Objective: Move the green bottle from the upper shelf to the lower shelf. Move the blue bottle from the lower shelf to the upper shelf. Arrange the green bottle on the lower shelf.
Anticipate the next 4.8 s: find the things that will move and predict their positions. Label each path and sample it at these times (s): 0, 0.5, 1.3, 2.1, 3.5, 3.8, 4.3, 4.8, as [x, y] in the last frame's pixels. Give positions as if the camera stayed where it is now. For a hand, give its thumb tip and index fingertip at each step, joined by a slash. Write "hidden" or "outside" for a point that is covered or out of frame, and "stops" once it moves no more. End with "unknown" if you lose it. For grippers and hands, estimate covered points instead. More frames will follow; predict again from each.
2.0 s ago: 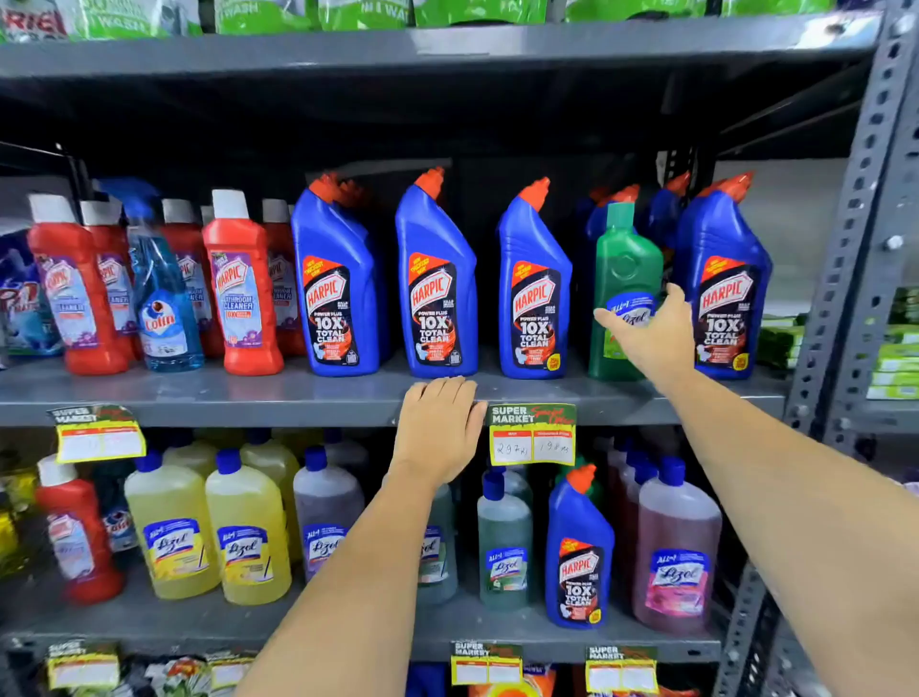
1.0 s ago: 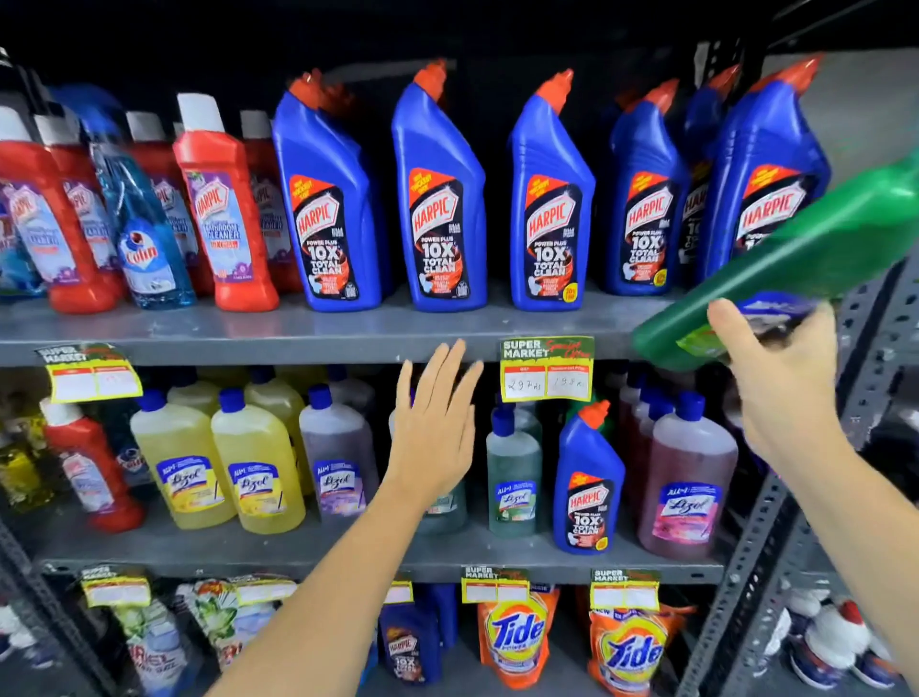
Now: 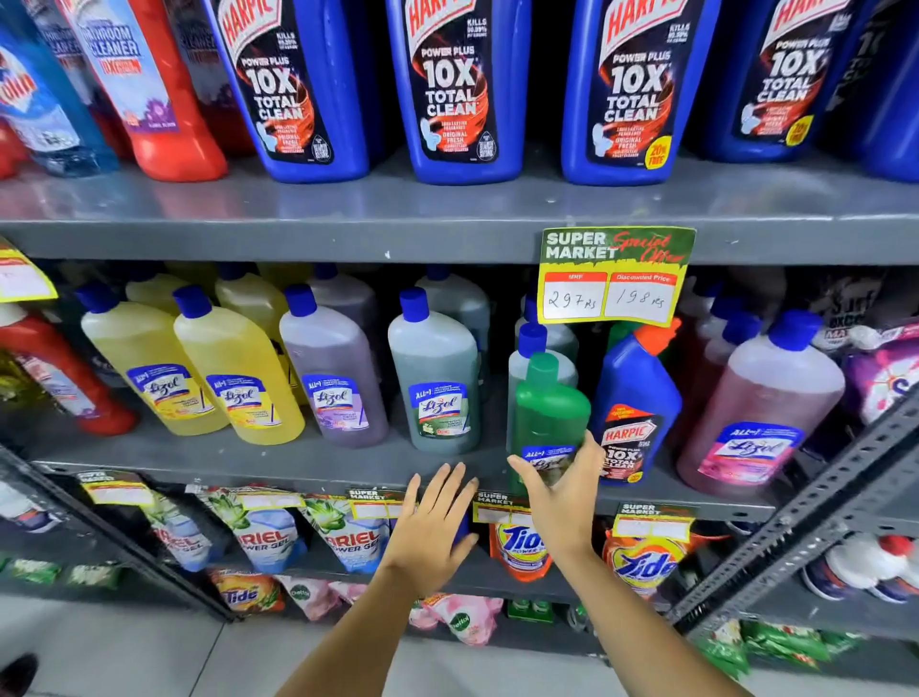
blue Harpic toilet cleaner bottle: [633, 402] [633, 402] [676, 433] outside outside outside [823, 14] [823, 14]
left hand: [472, 539]/[469, 491] [471, 533]/[469, 488] [457, 520]/[482, 456] [548, 260]/[527, 204] [557, 263]/[525, 202] [558, 261]/[527, 202] [535, 308]/[515, 213] [476, 507]/[462, 466]
right hand: [512, 460]/[563, 429] [601, 475]/[644, 461] [616, 455]/[684, 436] outside [702, 147]/[865, 69] [705, 149]/[865, 66] [832, 125]/outside [544, 445]/[599, 397]

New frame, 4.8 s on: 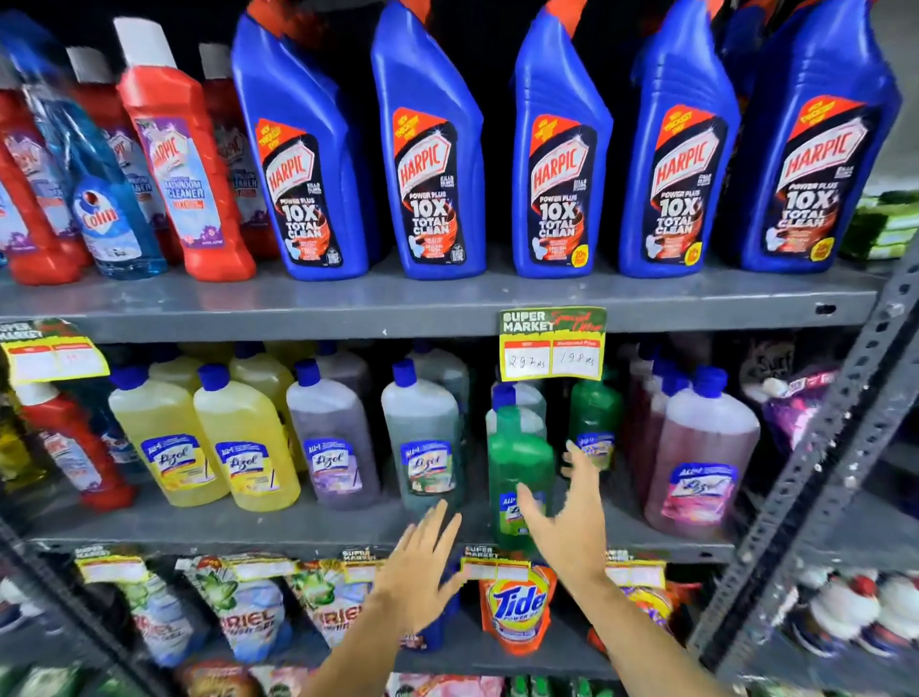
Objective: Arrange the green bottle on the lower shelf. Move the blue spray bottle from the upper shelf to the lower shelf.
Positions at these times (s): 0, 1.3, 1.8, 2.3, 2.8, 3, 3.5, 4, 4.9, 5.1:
green Lizol bottle: [520, 479] [590, 453] [590, 444] [582, 442] [582, 442] [582, 442] hidden hidden hidden hidden
blue Colin spray bottle: [83, 165] [83, 165] [83, 165] [83, 165] [83, 165] [83, 165] [83, 165] [45, 156] [45, 160] outside
left hand: [462, 555]/[448, 519] [468, 571]/[455, 542] [468, 572]/[454, 540] [467, 573]/[452, 532] [281, 465]/[286, 436] [136, 421]/[138, 388] outside/[5, 264] outside/[12, 289] outside/[10, 312] outside
right hand: [519, 488]/[563, 444] [552, 508]/[622, 465] [556, 499]/[613, 463] [566, 503]/[637, 471] [386, 344]/[386, 309] [208, 274]/[205, 235] [57, 188]/[69, 173] [58, 177]/[74, 150] [36, 204]/[92, 167] outside/[22, 134]

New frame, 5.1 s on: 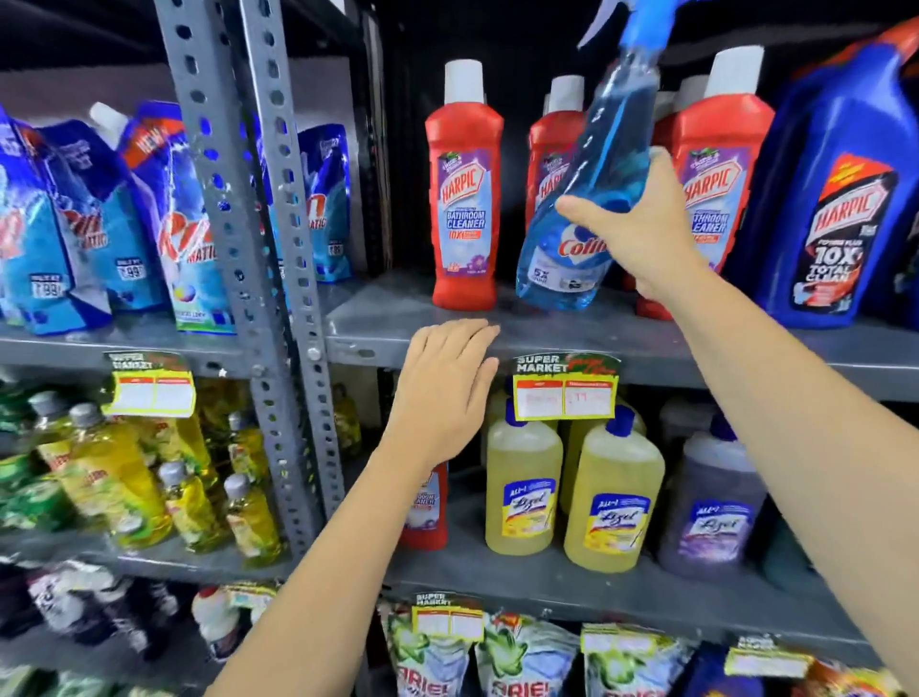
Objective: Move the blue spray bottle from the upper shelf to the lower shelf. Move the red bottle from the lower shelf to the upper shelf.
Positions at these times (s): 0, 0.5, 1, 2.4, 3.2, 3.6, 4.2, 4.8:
blue Colin spray bottle: [600, 165] [552, 418] [510, 500] stops
red Harpic bathroom cleaner bottle: [427, 503] [427, 503] [427, 503] [417, 474] [569, 238] [568, 195] [561, 200] [560, 198]
left hand: [486, 359]/[489, 332] [434, 578]/[431, 538] [424, 612]/[414, 583] [428, 613]/[419, 563] [417, 439]/[426, 407] [457, 349]/[452, 331] stops
right hand: [556, 201]/[610, 167] [517, 505]/[552, 432] [487, 538]/[519, 501] [401, 486]/[456, 436] [529, 281]/[567, 246] [550, 207]/[571, 194] [546, 320]/[568, 272] [550, 304]/[564, 265]

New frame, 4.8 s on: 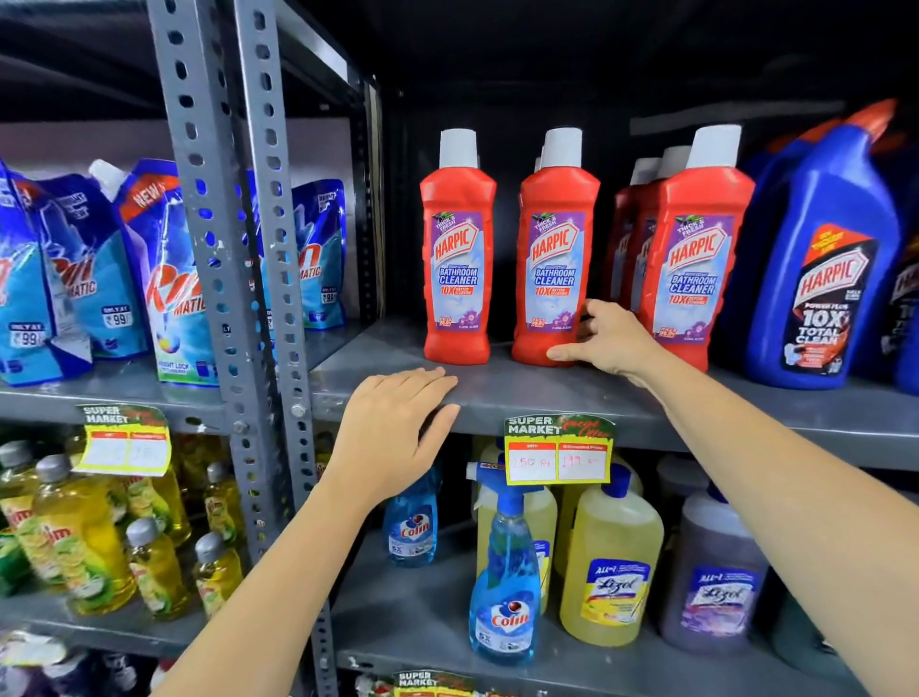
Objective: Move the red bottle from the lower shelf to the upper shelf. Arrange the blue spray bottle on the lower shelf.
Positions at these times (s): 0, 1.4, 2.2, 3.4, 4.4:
blue Colin spray bottle: [507, 568] [507, 568] [507, 568] [416, 539] [397, 525]
left hand: [449, 402]/[448, 380] [448, 403]/[447, 382] [419, 665]/[410, 613] [410, 695]/[401, 637] [409, 696]/[402, 639]
right hand: [545, 358]/[559, 317] [551, 352]/[560, 317] [533, 600]/[546, 572] [417, 596]/[445, 571] [398, 565]/[416, 518]

